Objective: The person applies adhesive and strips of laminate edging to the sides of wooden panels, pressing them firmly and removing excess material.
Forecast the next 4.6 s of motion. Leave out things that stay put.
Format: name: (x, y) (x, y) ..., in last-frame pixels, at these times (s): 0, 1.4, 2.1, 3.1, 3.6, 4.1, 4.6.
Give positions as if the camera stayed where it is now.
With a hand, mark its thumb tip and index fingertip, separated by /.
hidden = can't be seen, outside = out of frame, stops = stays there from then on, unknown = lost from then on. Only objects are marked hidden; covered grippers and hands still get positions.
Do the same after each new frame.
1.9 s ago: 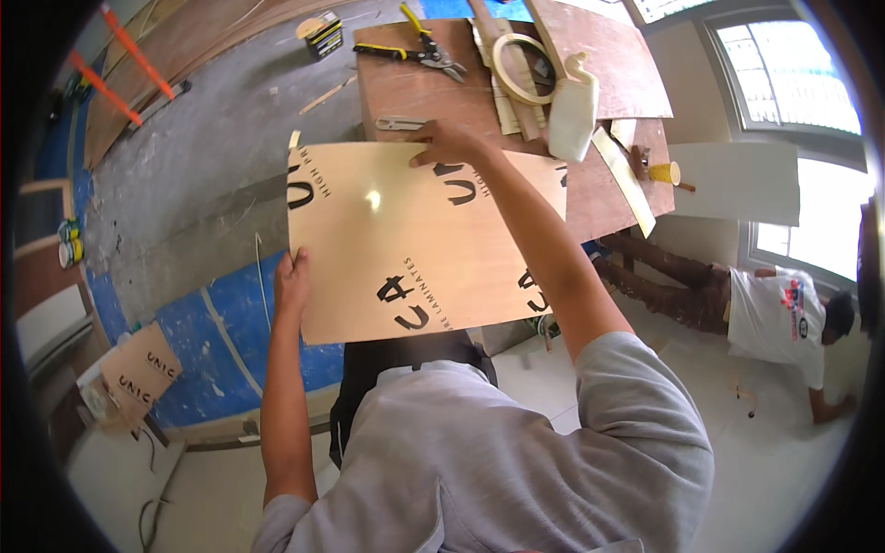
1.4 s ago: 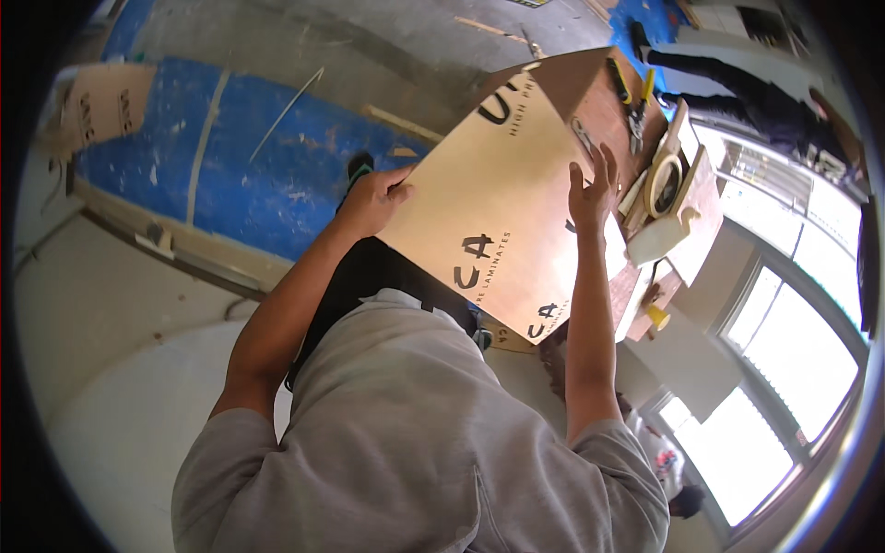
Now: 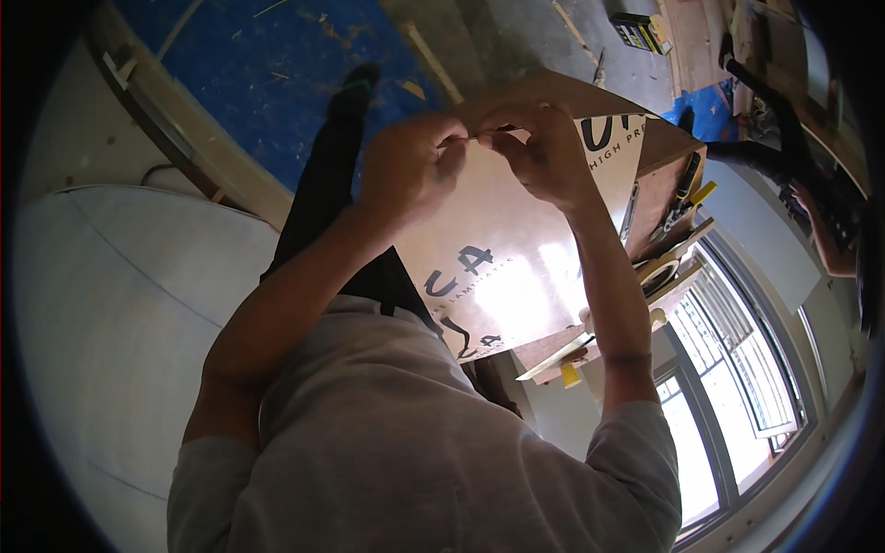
laminated wooden panel with black lettering: (509, 235) (510, 224) (493, 222) (491, 217) (511, 212) (542, 214) (558, 214)
left hand: (457, 142)/(458, 138) (412, 169)/(409, 163) (391, 183)/(388, 176) (376, 204)/(381, 185) (426, 170)/(418, 161) (562, 127)/(558, 117) (588, 117)/(584, 108)
right hand: (490, 141)/(484, 138) (455, 148)/(441, 139) (438, 166)/(432, 155) (525, 153)/(524, 140) (531, 150)/(535, 124) (609, 129)/(610, 110) (631, 125)/(659, 90)

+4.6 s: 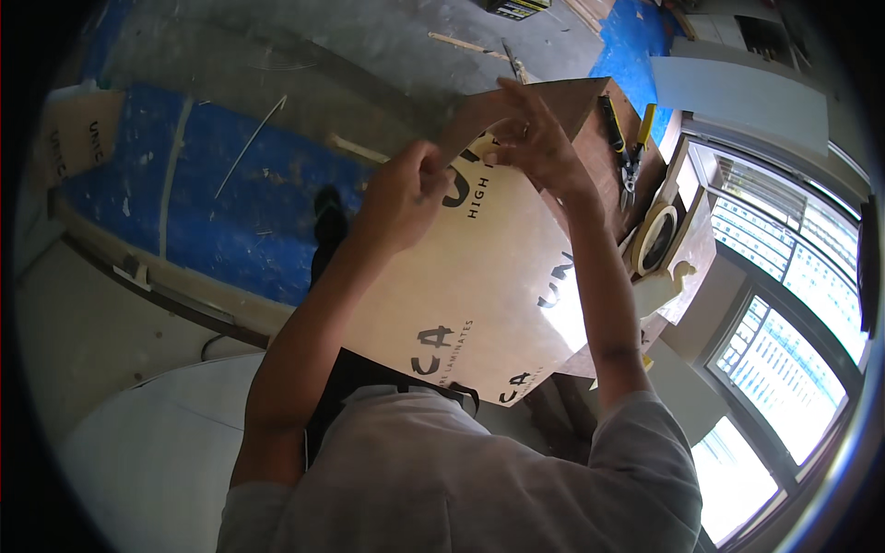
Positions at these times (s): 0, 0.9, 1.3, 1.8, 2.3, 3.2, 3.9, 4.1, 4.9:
laminated wooden panel with black lettering: (467, 274) (467, 277) (480, 294) (476, 293) (627, 427) (685, 410) (662, 365) (660, 361) (644, 355)
left hand: (444, 173)/(438, 167) (475, 159)/(484, 122) (442, 145)/(439, 146) (451, 120)/(449, 131) (557, 249)/(561, 252) (570, 285)/(562, 266) (567, 321)/(550, 308) (569, 322)/(545, 313) (563, 218)/(591, 193)
right hand: (485, 148)/(500, 82) (470, 142)/(490, 85) (584, 358)/(588, 363) (548, 364)/(530, 363) (659, 518)/(660, 510) (715, 497)/(723, 492) (729, 424)/(750, 415) (730, 403)/(750, 399) (725, 390)/(740, 387)

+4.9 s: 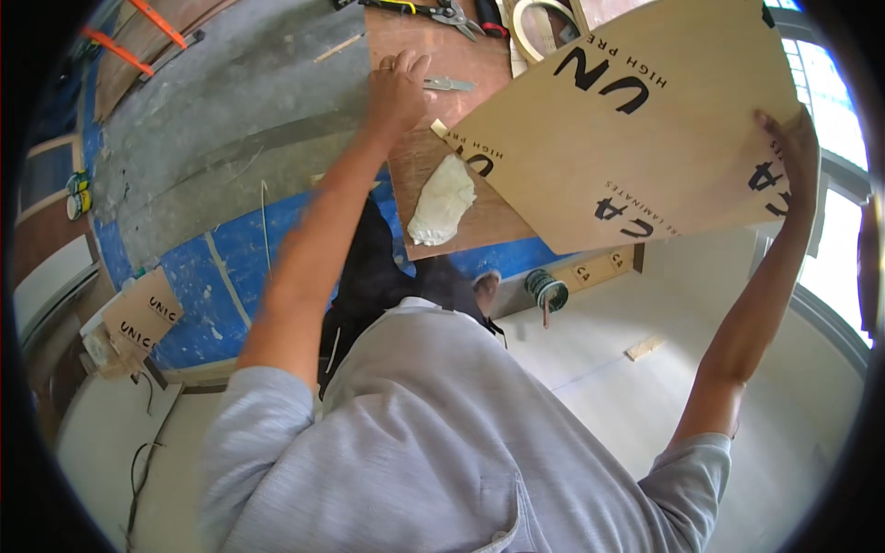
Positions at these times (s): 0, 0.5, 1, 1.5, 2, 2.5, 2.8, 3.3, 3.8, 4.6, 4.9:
laminated wooden panel with black lettering: (639, 141) (660, 130) (665, 145) (650, 124) (642, 117) (648, 128) (651, 136) (654, 133) (654, 121) stops
silver utility knife: (431, 83) (427, 88) (392, 132) (415, 171) (428, 167) (432, 164) (433, 162) stops
left hand: (429, 91)/(428, 56) (421, 94)/(423, 75) (395, 154)/(398, 137) (423, 199)/(424, 157) (425, 191)/(424, 153) (427, 196)/(427, 156) (425, 197)/(427, 156) (429, 192)/(429, 153) (431, 185)/(429, 150) (436, 177)/(431, 147) (434, 178)/(429, 146)
right hand: (760, 112)/(781, 102) (792, 151)/(817, 133) (802, 168)/(833, 146) (767, 91)/(800, 69) (773, 99)/(811, 76) (788, 112)/(814, 111) (792, 119)/(822, 118) (804, 122)/(835, 120) (792, 106)/(829, 103) unknown

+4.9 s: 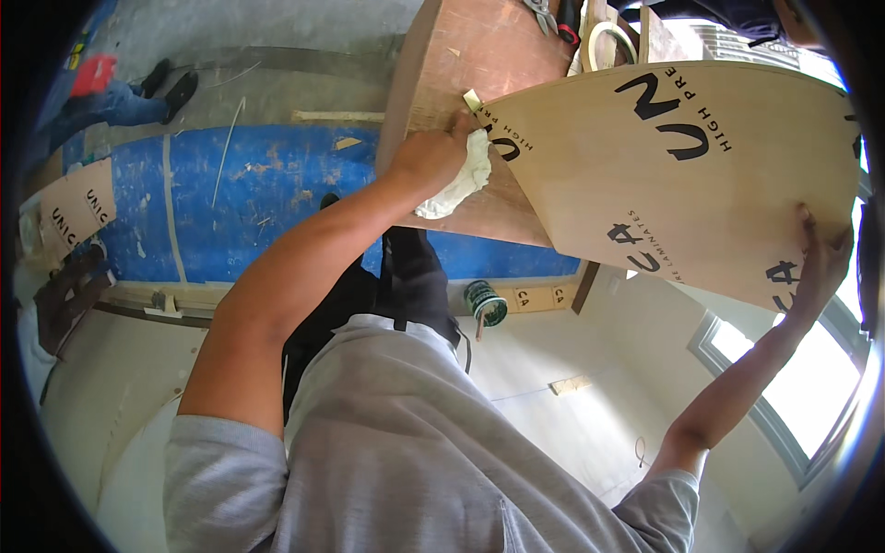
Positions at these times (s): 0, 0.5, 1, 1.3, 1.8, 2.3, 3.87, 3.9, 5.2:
right hand: (805, 208)/(833, 211) (806, 210)/(841, 209) (803, 210)/(837, 208) (806, 211)/(843, 211) (809, 219)/(845, 221) (807, 214)/(847, 216) (809, 231)/(828, 242) (808, 232)/(828, 243) (806, 214)/(842, 211)

